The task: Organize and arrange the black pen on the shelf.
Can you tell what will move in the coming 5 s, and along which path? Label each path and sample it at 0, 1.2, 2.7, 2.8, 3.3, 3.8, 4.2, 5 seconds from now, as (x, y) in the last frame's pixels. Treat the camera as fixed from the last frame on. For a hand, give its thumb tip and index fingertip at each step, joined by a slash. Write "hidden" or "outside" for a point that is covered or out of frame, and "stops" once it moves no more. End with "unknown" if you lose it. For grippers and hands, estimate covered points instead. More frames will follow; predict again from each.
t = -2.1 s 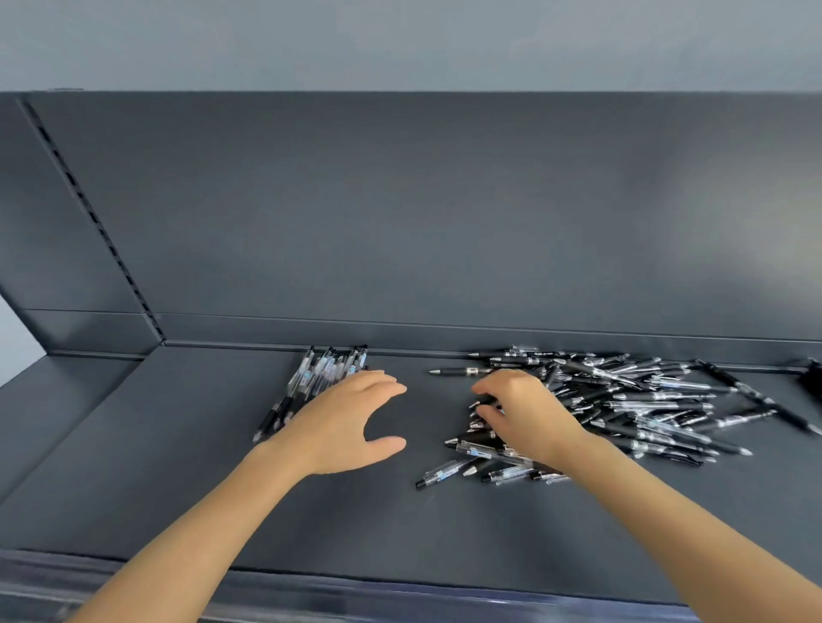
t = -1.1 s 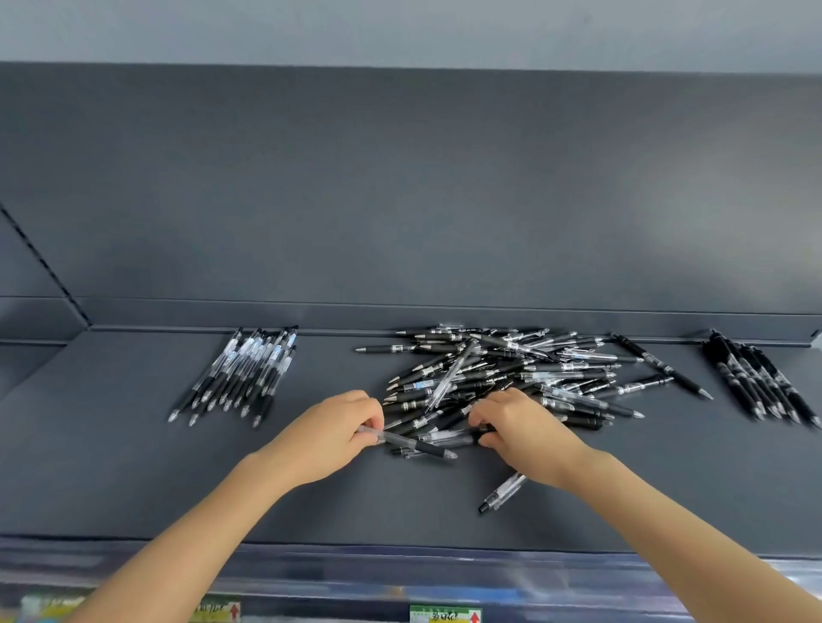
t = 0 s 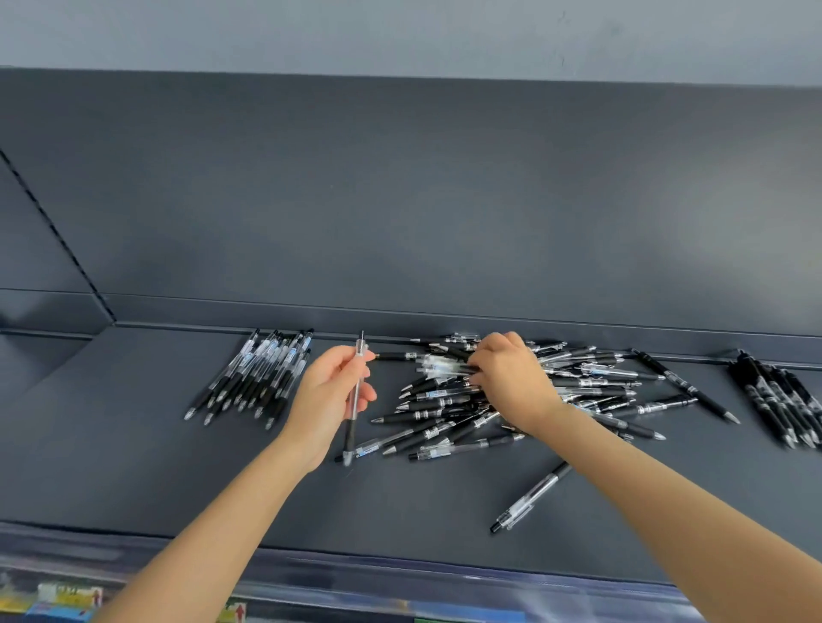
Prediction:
clear pen with black grip: (355, 398) (349, 393) (233, 368) (234, 367) (234, 369) hidden hidden hidden
clear pens with blue labels: (460, 367) (476, 424) (282, 357) (278, 366) (286, 367) hidden hidden hidden
clear pen with blue label: (383, 443) (383, 443) (383, 443) (383, 443) (383, 443) (383, 443) (386, 440) (377, 389)
left hand: (360, 358)/(375, 358) (360, 397)/(351, 420) (219, 355)/(236, 341) (224, 355)/(241, 342) (235, 363)/(244, 342) (322, 389)/(325, 352) (378, 445)/(382, 422) (370, 348)/(375, 364)
right hand: (475, 372)/(474, 370) (498, 428)/(496, 431) (277, 371)/(275, 362) (276, 370)/(273, 363) (298, 362)/(283, 353) (397, 378)/(388, 361) (503, 416)/(485, 406) (498, 394)/(475, 390)

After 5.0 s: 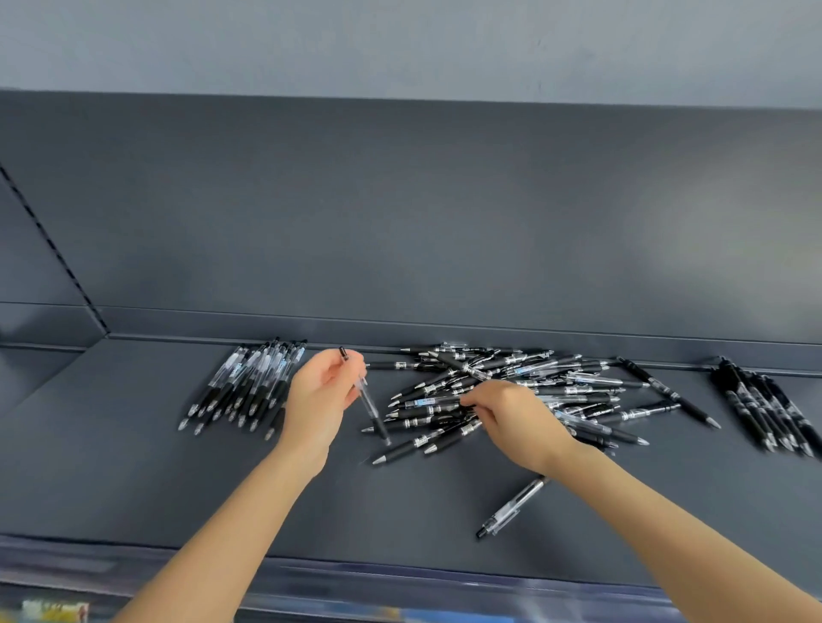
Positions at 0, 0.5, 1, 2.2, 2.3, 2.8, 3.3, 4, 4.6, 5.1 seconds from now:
clear pen with blue label: (366, 397) (374, 402) (395, 381) (485, 388) (482, 389) (373, 385) (272, 367) (238, 377) hidden hidden
pair of clear pens with black grips: hidden (440, 405) (488, 356) (588, 376) (579, 375) (428, 364) (321, 368) (260, 375) (269, 384) (253, 387)
left hand: (359, 357)/(364, 373) (371, 353)/(391, 353) (398, 328)/(416, 321) (493, 383)/(506, 371) (496, 385)/(504, 373) (382, 377)/(382, 367) (271, 364)/(266, 354) (228, 359)/(226, 352) (240, 380)/(242, 357) (290, 368)/(287, 333)
right hand: (485, 401)/(462, 398) (450, 402)/(447, 400) (495, 364)/(489, 366) (602, 391)/(598, 396) (584, 382)/(579, 386) (433, 370)/(427, 367) (310, 361)/(307, 362) (261, 365)/(260, 367) (282, 386)/(285, 357) (337, 364)/(349, 333)

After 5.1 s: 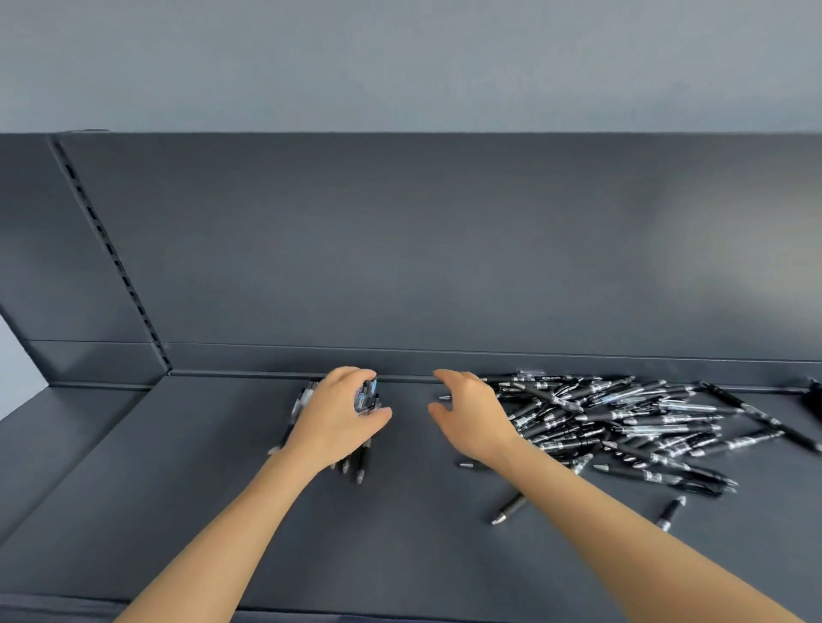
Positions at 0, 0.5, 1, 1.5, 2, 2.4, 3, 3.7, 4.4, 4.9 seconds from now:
pair of clear pens with black grips: (335, 423) (318, 426) stops
small bunch of black pens: hidden hidden hidden (608, 398) (633, 408) (633, 434) (697, 395) outside outside outside
black pen: hidden hidden hidden (668, 426) (670, 427) (729, 389) outside outside outside hidden
left hand: (386, 403)/(376, 366) (541, 395)/(542, 385) (605, 412)/(609, 404) (596, 399)/(610, 392) (632, 418)/(626, 426) (647, 481)/(633, 460) (663, 425)/(664, 432) outside outside (793, 409)/(811, 410)
right hand: (433, 399)/(438, 365) (615, 407)/(601, 397) (694, 431)/(675, 418) (702, 421)/(697, 424) (723, 442)/(722, 441) (766, 394)/(768, 391) outside outside outside outside

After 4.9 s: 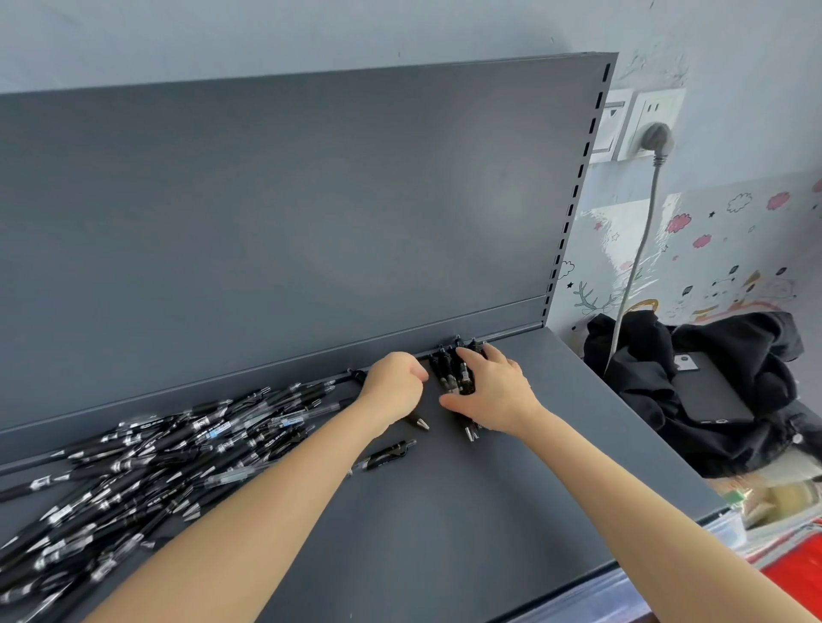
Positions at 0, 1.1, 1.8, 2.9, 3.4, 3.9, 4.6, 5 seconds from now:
black pen: (392, 401) (384, 396) (382, 397) (450, 430) (479, 394) (477, 381) hidden hidden
small bunch of black pens: (250, 531) (250, 531) (256, 528) (369, 447) (399, 399) (439, 386) (436, 400) (436, 400)
left hand: (404, 383)/(426, 377) (316, 438)/(327, 420) (208, 532)/(230, 519) (344, 463)/(342, 460) (404, 405)/(403, 408) (430, 379)/(425, 372) (398, 396)/(405, 366) (268, 436)/(295, 429)
right hand: (444, 396)/(460, 346) (403, 402)/(398, 401) (404, 427)/(394, 427) (443, 437)/(445, 416) (475, 394)/(475, 374) (474, 378)/(482, 371) (453, 384)/(471, 354) (335, 450)/(332, 421)

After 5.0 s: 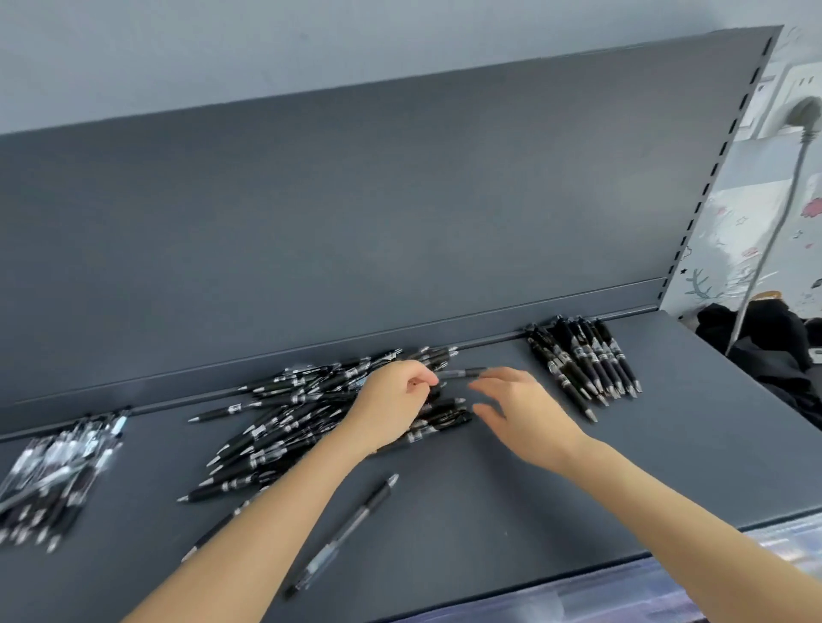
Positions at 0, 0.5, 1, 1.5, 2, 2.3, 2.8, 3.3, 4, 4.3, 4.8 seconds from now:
clear pen with black grip: (342, 534) (342, 534) (342, 534) (342, 534) (342, 534) (338, 539) (387, 484) stops
pair of black pens: (424, 426) (397, 450) (440, 450) (424, 448) (334, 418) (292, 425) (320, 402) (378, 377) (362, 385) (427, 378) (529, 364)
clear pen with black grip: (456, 374) (456, 374) (456, 374) (456, 374) (456, 374) (456, 374) (456, 374) (441, 375) (446, 443) (458, 441) (458, 441)
clear pen with blue label: hidden hidden hidden hidden (407, 420) (407, 420) (407, 420) (407, 420) (412, 438) (413, 453) (413, 453)
left hand: (419, 383)/(439, 380) (368, 442)/(385, 426) (391, 448)/(388, 447) (406, 453)/(410, 440) (351, 412)/(324, 441) (293, 430)/(268, 455) (321, 415)/(321, 435) (378, 383)/(382, 398) (360, 377)/(377, 380) (434, 380)/(443, 369) (527, 362)/(529, 346)
right hand: (475, 401)/(467, 378) (450, 456)/(421, 433) (494, 445)/(487, 425) (487, 431)/(482, 419) (420, 455)/(410, 435) (368, 502)/(349, 495) (421, 462)/(409, 460) (476, 391)/(469, 366) (492, 423)/(473, 425) (526, 378)/(521, 352) (584, 363)/(578, 346)

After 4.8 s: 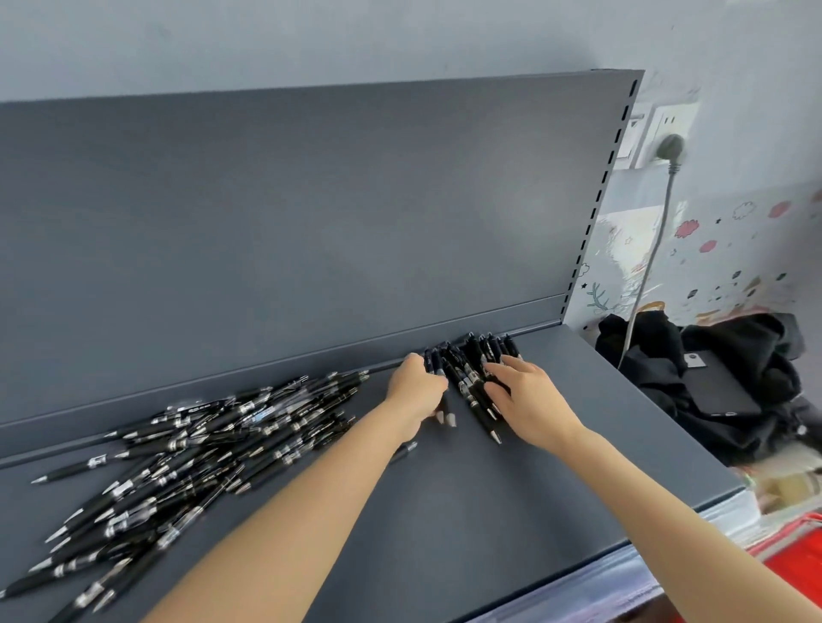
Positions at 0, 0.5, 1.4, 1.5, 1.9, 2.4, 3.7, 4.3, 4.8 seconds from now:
small bunch of black pens: hidden hidden (304, 452) (303, 457) (246, 413) (119, 446) (159, 418) (233, 407) (389, 387)
pair of black pens: hidden hidden hidden hidden hidden (307, 450) (324, 421) (351, 414) (486, 379)
left hand: (436, 385)/(436, 368) (397, 393)/(409, 376) (282, 461)/(272, 460) (281, 461)/(270, 469) (221, 438)/(235, 419) (107, 461)/(114, 467) (161, 432)/(170, 439) (234, 428)/(242, 420) (393, 398)/(399, 380)
right hand: (490, 382)/(486, 365) (485, 378)/(486, 374) (404, 451)/(387, 432) (403, 450)/(388, 434) (361, 428)/(350, 418) (304, 423)/(321, 427) (301, 419)/(305, 422) (339, 396)/(335, 397) (473, 378)/(471, 368)

